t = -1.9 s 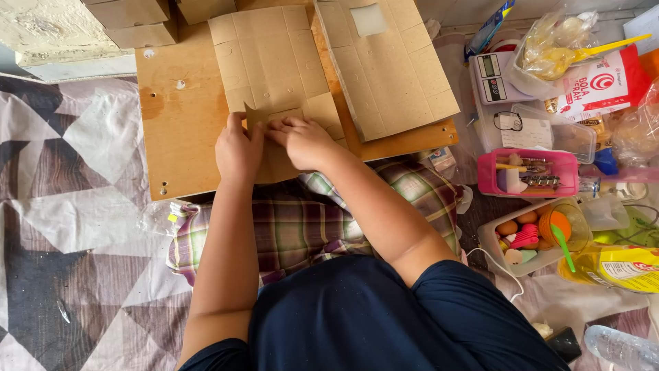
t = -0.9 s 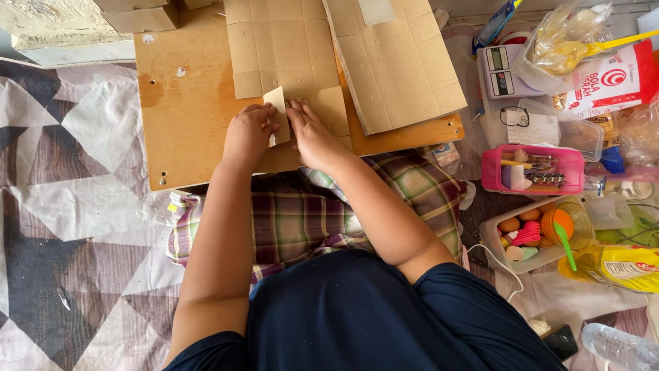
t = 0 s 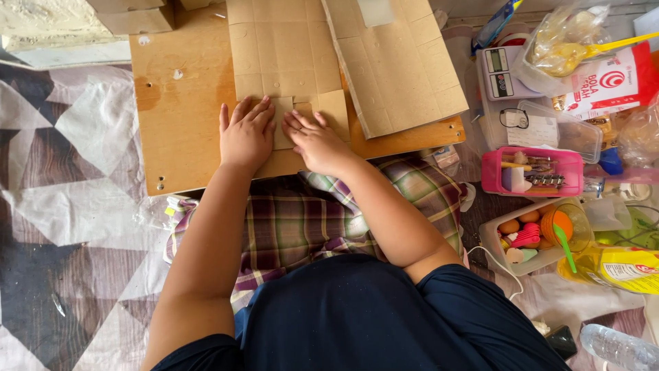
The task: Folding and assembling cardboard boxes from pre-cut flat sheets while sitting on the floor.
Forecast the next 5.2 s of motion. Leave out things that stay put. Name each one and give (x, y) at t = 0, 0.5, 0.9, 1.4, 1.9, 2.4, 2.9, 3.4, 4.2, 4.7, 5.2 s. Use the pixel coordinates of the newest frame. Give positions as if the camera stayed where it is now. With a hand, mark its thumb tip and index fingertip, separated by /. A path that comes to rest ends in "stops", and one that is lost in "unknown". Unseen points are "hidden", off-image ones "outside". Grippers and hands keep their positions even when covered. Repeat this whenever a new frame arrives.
pre-cut brown cardboard box sheet: (289, 82) (283, 82) (283, 83) (282, 86) (270, 90) (273, 90) (268, 91) stops
left hand: (273, 123)/(272, 107) (273, 135)/(267, 118) (275, 151)/(267, 119) (277, 151)/(270, 128) (285, 129)/(280, 130) (306, 128)/(305, 112) (309, 127)/(311, 118) (307, 127)/(307, 112) (303, 125)/(307, 114) (276, 117)/(278, 105) (294, 120)/(294, 114)
right hand: (296, 149)/(282, 125) (289, 143)/(280, 127) (292, 146)/(282, 127) (290, 147)/(280, 128) (291, 152)/(293, 148) (325, 121)/(318, 111) (337, 116)/(343, 89) (335, 113)/(338, 90) (319, 123)/(306, 104) (308, 133)/(292, 112) (308, 122)/(302, 113)

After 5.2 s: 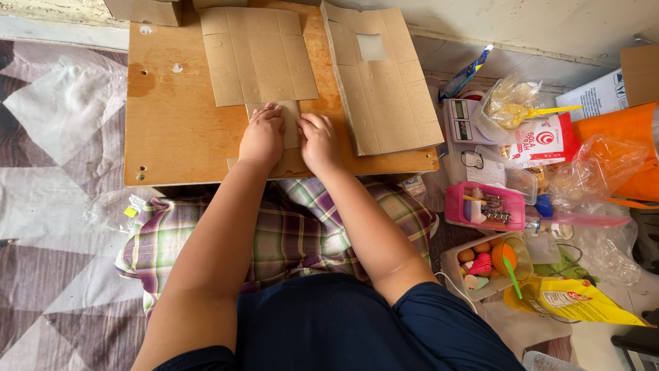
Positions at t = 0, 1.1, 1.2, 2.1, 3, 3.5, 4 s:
pre-cut brown cardboard box sheet: (265, 91) (267, 91) (267, 91) (266, 91) (263, 94) (268, 88) (276, 118)
left hand: (284, 127)/(285, 122) (291, 135)/(286, 118) (291, 135)/(286, 118) (279, 125)/(275, 102) (230, 129)/(240, 111) (258, 132)/(251, 116) (270, 157)/(260, 144)
right hand: (299, 129)/(295, 120) (304, 146)/(301, 122) (304, 149)/(302, 123) (300, 117)/(305, 117) (312, 125)/(298, 113) (288, 121)/(292, 108) (293, 145)/(301, 142)

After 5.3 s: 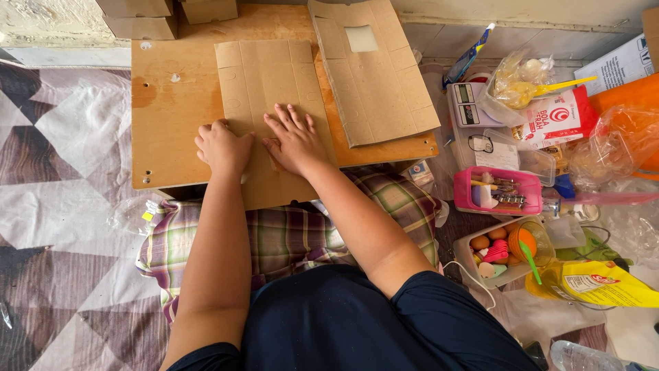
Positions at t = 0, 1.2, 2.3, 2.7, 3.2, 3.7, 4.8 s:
left hand: (253, 136)/(225, 126) (235, 121)/(227, 112) (266, 135)/(266, 127) (256, 118)/(253, 116) (255, 126)/(253, 120) (259, 137)/(257, 116) (303, 142)/(300, 131)
right hand: (263, 141)/(266, 116) (262, 140)/(259, 124) (269, 139)/(272, 115) (265, 142)/(272, 119) (266, 145)/(272, 121) (266, 146)/(270, 121) (313, 117)/(313, 94)

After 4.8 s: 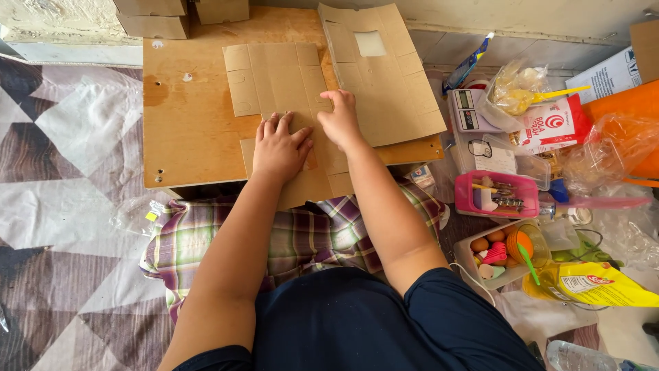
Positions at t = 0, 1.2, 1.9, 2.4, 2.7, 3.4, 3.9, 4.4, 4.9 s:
left hand: (313, 143)/(310, 132) (312, 144)/(309, 131) (291, 142)/(283, 123) (295, 140)/(296, 130) stops
right hand: (322, 118)/(322, 96) (336, 100)/(333, 97) (312, 133)/(298, 112) (308, 137)/(293, 119) (311, 130)/(306, 119) (308, 124)/(306, 110) (312, 143)/(312, 130) (311, 143)/(312, 122) (314, 145)/(310, 131)

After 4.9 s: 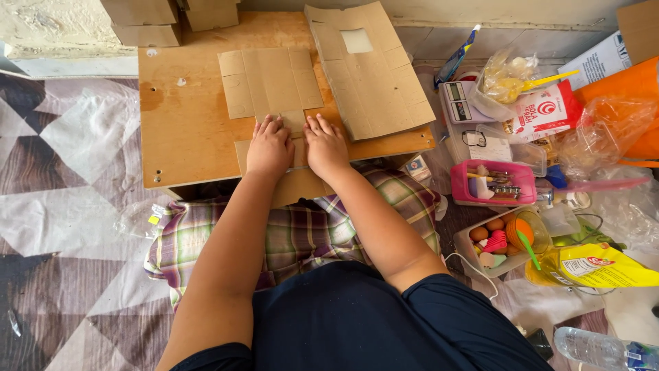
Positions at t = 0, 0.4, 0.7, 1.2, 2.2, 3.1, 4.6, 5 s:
pre-cut brown cardboard box sheet: (277, 125) (280, 152) (281, 156) stops
left hand: (289, 142)/(289, 130) (291, 170)/(291, 156) (293, 173)/(293, 160) (255, 149)/(244, 134) (251, 121)/(225, 112) (261, 102)/(255, 112) (263, 132)/(259, 119) (256, 116)/(253, 112)
right hand: (309, 140)/(305, 128) (302, 162)/(307, 158) (275, 127)/(269, 108) (271, 130)/(269, 112) (272, 128)/(269, 112) (272, 129)/(270, 114) (271, 133)/(270, 120) (271, 134)/(270, 120)

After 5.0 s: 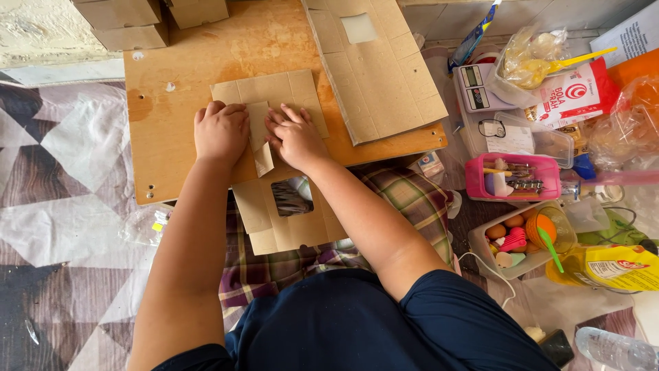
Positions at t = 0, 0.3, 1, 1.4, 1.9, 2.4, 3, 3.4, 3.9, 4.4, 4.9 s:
left hand: (248, 119)/(246, 114) (247, 128)/(246, 115) (251, 151)/(243, 113) (248, 122)/(242, 116) (249, 111)/(241, 109) (251, 142)/(244, 108) (238, 134)/(244, 116) (282, 132)/(271, 109) (290, 141)/(283, 116) (288, 141)/(293, 124) (289, 141)/(296, 128)
right hand: (266, 138)/(264, 122) (266, 138)/(264, 122) (265, 138)/(264, 122) (264, 138)/(262, 122) (266, 138)/(264, 121) (265, 138)/(265, 121) (267, 138)/(265, 121) (278, 137)/(270, 130) (298, 117)/(286, 102) (309, 113)/(309, 88) (308, 107)/(311, 89)

